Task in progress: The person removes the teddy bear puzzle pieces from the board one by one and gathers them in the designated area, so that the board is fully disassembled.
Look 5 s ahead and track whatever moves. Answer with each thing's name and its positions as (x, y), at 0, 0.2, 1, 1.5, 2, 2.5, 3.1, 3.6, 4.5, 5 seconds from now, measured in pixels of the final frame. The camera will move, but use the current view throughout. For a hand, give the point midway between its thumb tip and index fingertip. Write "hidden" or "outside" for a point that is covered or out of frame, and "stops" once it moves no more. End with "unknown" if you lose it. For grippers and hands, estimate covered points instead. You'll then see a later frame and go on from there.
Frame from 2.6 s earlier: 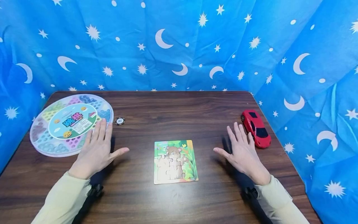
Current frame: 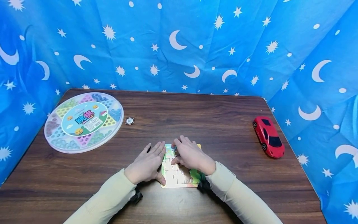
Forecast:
green and blue corner puzzle piece: (170, 152) (170, 152) (170, 152) (171, 151) (211, 141) (220, 148) stops
right hand: (174, 155) (174, 155) (174, 153) (176, 148) (214, 137) (224, 143) (224, 144) (223, 144) (212, 142) (187, 151)

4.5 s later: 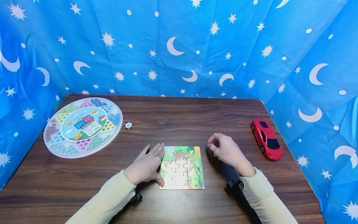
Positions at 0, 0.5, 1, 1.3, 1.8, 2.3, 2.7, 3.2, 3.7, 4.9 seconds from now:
puzzle piece with bear head and greenery: (181, 154) (181, 154) (181, 154) (179, 154) (179, 154) (179, 154) (180, 154) (179, 155) (226, 141) (232, 150)
right hand: (210, 145) (185, 154) (184, 158) (184, 157) (185, 154) (189, 153) (185, 154) (186, 153) (230, 137) (237, 147)

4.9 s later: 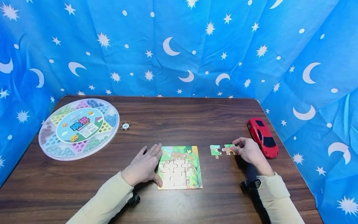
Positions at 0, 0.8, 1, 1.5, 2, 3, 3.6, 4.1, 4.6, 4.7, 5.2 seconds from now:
right hand: (235, 146) (235, 146) (235, 146) (235, 147) (235, 147) (209, 147) (192, 157) stops

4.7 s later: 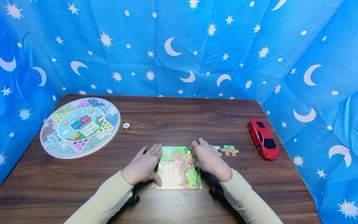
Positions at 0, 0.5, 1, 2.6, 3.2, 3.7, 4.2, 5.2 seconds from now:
green corner puzzle piece with yellow butterfly: (190, 153) (190, 153) (189, 152) (245, 149) stops
right hand: (192, 156) (192, 156) (191, 155) (250, 146) (249, 147) (249, 147) (224, 144) (172, 168)

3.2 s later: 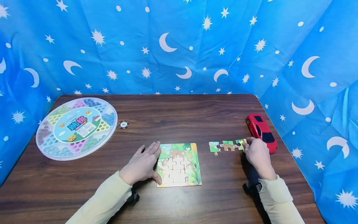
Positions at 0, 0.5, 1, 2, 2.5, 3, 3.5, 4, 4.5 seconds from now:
right hand: (247, 142) (247, 142) (223, 141) (171, 166) (171, 165) (171, 164) (171, 164) (173, 163) (170, 162)

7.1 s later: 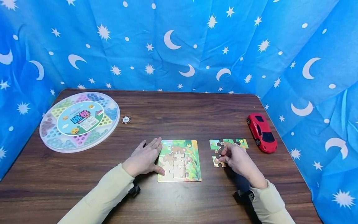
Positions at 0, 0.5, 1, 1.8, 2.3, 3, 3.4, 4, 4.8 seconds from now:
brown bear body puzzle piece: (179, 159) (179, 159) (179, 159) (179, 159) (179, 159) (178, 159) (178, 159) (178, 158) (202, 150)
right hand: (224, 156) (224, 157) (223, 157) (182, 159) (183, 160) (182, 159) (182, 159) (183, 159) (206, 151)

